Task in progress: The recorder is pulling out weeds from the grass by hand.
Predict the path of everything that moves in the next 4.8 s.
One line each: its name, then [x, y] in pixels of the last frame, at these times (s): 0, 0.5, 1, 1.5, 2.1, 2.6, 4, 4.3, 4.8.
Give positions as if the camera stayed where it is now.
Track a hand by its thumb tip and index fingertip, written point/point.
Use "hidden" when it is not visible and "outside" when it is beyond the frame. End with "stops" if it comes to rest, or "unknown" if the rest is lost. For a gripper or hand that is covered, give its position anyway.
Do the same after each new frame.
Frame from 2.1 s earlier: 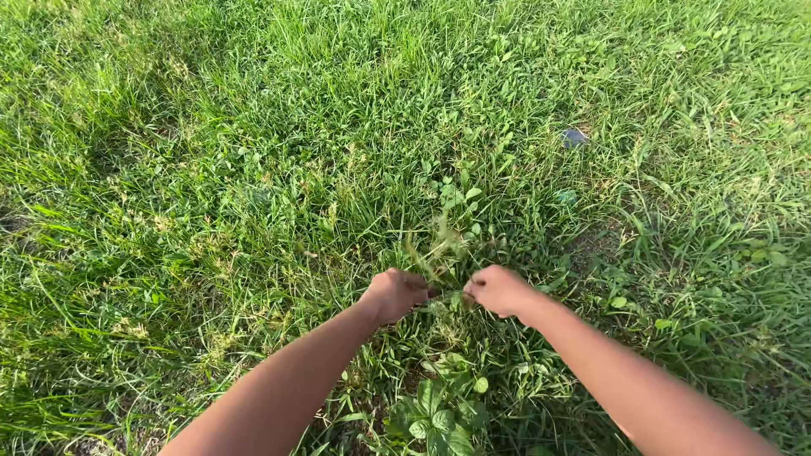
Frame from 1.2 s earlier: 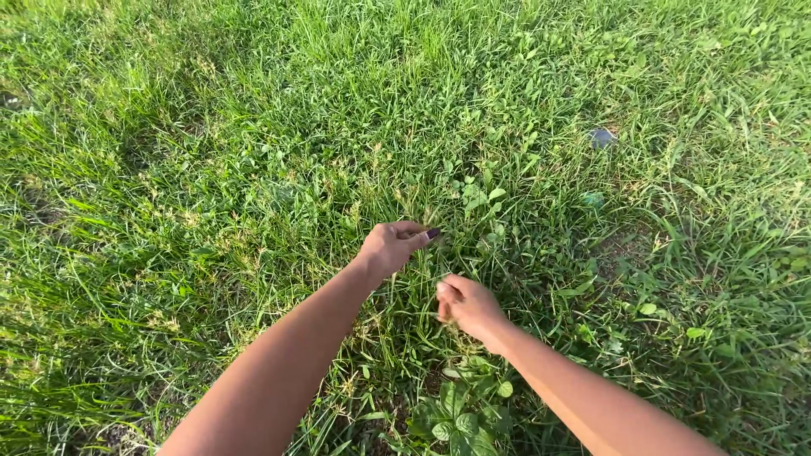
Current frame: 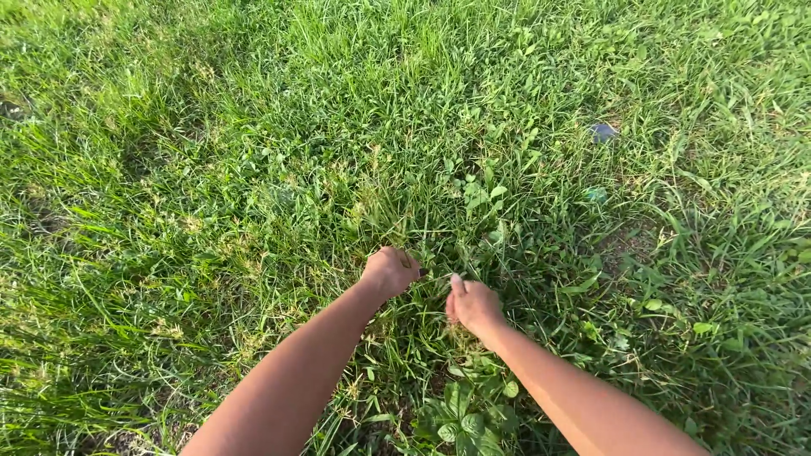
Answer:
tuft of grass weeds: hidden hidden hidden hidden hidden [419, 240] [434, 278] [465, 201] hidden
left hand: [415, 263]/[400, 278] [417, 272]/[393, 267] [417, 260]/[405, 263] [412, 257]/[400, 257] [395, 224]/[390, 236] [420, 274]/[417, 251] [407, 312]/[402, 303] [432, 309]/[425, 302] [538, 314]/[524, 322]
right hand: [452, 277]/[447, 309] [501, 251]/[514, 228] [418, 282]/[418, 253] [429, 305]/[431, 316] [448, 292]/[450, 309] [429, 267]/[436, 267] [459, 313]/[449, 324] [487, 248]/[477, 267] [583, 275]/[605, 259]

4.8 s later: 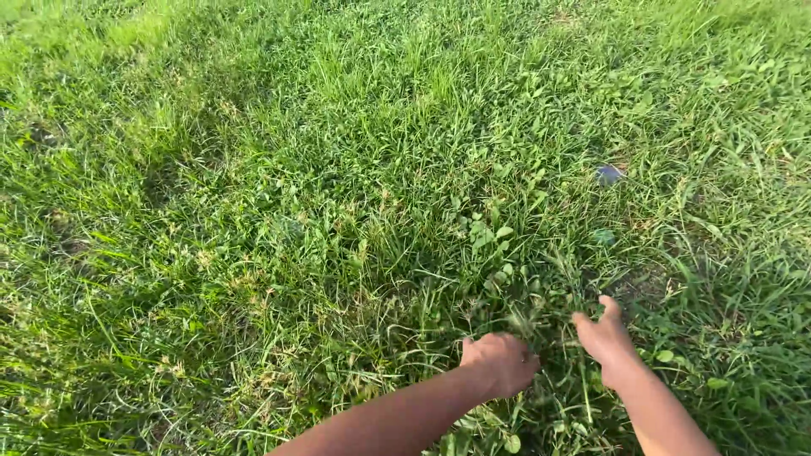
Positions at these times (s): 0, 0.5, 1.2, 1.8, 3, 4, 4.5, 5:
left hand: [528, 351]/[516, 358] [439, 337]/[451, 312] [421, 320]/[418, 292] [423, 351]/[423, 342] [420, 329]/[427, 298] [403, 350]/[401, 336] [431, 309]/[429, 297] [408, 287]/[402, 271]
right hand: [577, 313]/[601, 298] [496, 317]/[500, 272] [459, 369]/[465, 330] [477, 376]/[470, 337] [491, 390]/[478, 361] [473, 391]/[482, 391] [473, 370]/[468, 372] [448, 385]/[448, 363]

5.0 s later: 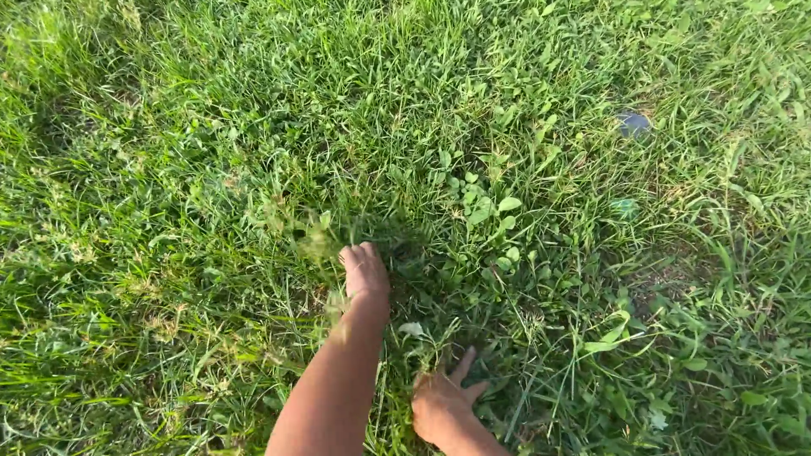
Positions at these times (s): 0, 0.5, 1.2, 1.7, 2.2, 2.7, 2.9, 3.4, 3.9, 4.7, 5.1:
thin green weed stalk: hidden hidden hidden hidden hidden hidden hidden [447, 418] [506, 450] [508, 431] [499, 432]
left hand: [374, 273]/[367, 252] [382, 290]/[373, 287] [357, 333]/[350, 324] [341, 309]/[348, 281] [427, 378]/[447, 329] [393, 415]/[405, 372] [389, 419]/[411, 376] [401, 384]/[422, 339] [409, 368]/[404, 361] [420, 397]/[417, 376] [420, 416]/[432, 393]
right hand: [421, 400]/[422, 369] [415, 391]/[435, 367] [433, 339]/[427, 349] [479, 390]/[468, 354] [418, 430]/[416, 427] [453, 433]/[449, 404] [447, 426]/[451, 415] [450, 398]/[448, 377] [499, 381]/[502, 406] [514, 381]/[497, 401] [508, 383]/[492, 401]

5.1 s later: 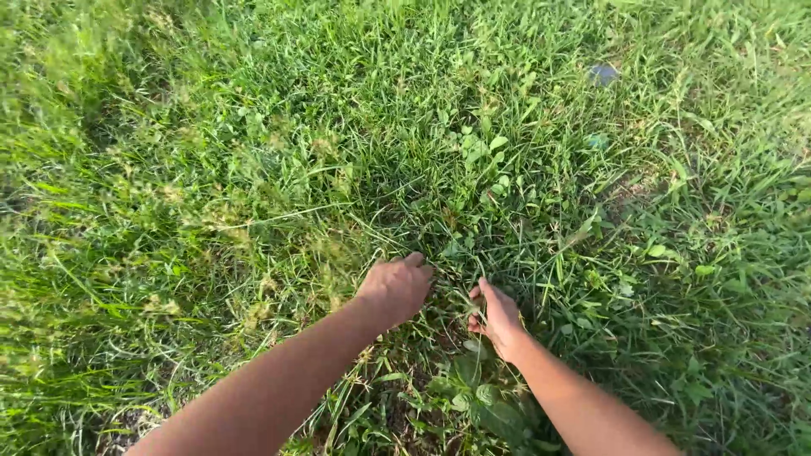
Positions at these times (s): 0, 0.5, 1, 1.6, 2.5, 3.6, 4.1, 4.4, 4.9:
small bunch of grass blades: hidden hidden hidden [395, 283] [403, 285] [516, 221] hidden hidden hidden
left hand: [412, 293]/[421, 281] [379, 299]/[384, 278] [358, 279]/[358, 270] [350, 275]/[363, 259] [359, 270]/[367, 259] [341, 241]/[344, 232] [404, 283]/[405, 264] [352, 287]/[359, 259] [350, 291]/[344, 287]
right hand: [483, 281]/[472, 297] [478, 288]/[470, 304] [399, 299]/[407, 275] [381, 289]/[403, 284] [393, 287]/[389, 304] [508, 235]/[512, 237] [418, 247]/[403, 216] [417, 290]/[407, 267] [374, 286]/[362, 266]

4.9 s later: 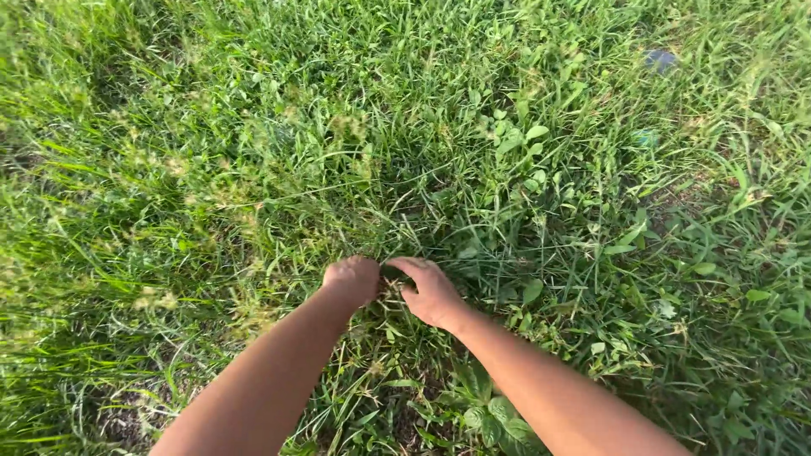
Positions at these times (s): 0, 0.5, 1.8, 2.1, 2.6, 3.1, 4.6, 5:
handful of long grass weeds: [393, 272] [376, 268] [558, 217] hidden hidden hidden hidden hidden
bunch of seed-head stalks: hidden hidden hidden hidden hidden hidden [429, 238] [418, 258]
clump of grass and weeds: hidden hidden hidden hidden hidden hidden [355, 195] [338, 226]
left hand: [372, 286]/[365, 280] [333, 277]/[333, 257] [382, 281]/[383, 259] [382, 255]/[371, 249] [370, 235]/[361, 236] [336, 223]/[351, 236] [360, 213]/[373, 218] [340, 247]/[348, 246]
right hand: [401, 284]/[388, 261] [395, 282]/[390, 272] [551, 208]/[555, 222] [565, 193]/[606, 133] [378, 276]/[386, 255] [394, 250]/[391, 270] [431, 265]/[427, 286] [424, 288]/[417, 298]

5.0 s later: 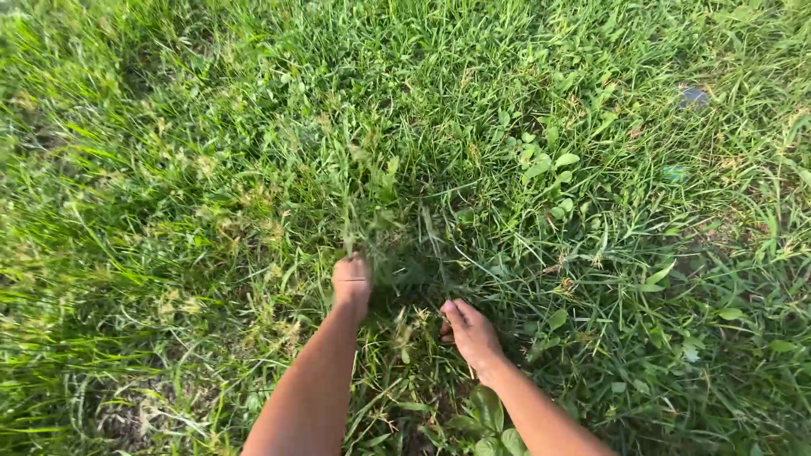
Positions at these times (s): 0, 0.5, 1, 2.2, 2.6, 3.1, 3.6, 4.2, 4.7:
bunch of seed-head stalks: [441, 272] [422, 293] [450, 288] [479, 288] [468, 262] [448, 266] [436, 261] hidden hidden
clump of grass and weeds: [360, 234] [326, 248] [359, 273] [391, 264] [377, 255] [374, 252] [290, 299] [285, 218] hidden
left hand: [361, 255]/[368, 255] [328, 269]/[338, 279] [350, 279]/[361, 297] [405, 305]/[397, 287] [374, 276]/[376, 274] [379, 279]/[382, 279] [270, 319]/[284, 325] [308, 240]/[273, 231] [366, 232]/[345, 215]
right hand: [446, 303]/[438, 312] [434, 336]/[431, 311] [431, 294]/[424, 324] [485, 289]/[499, 321] [469, 260]/[474, 289] [448, 274]/[448, 301] [424, 277]/[425, 299] [471, 206]/[482, 161] [391, 206]/[389, 189]

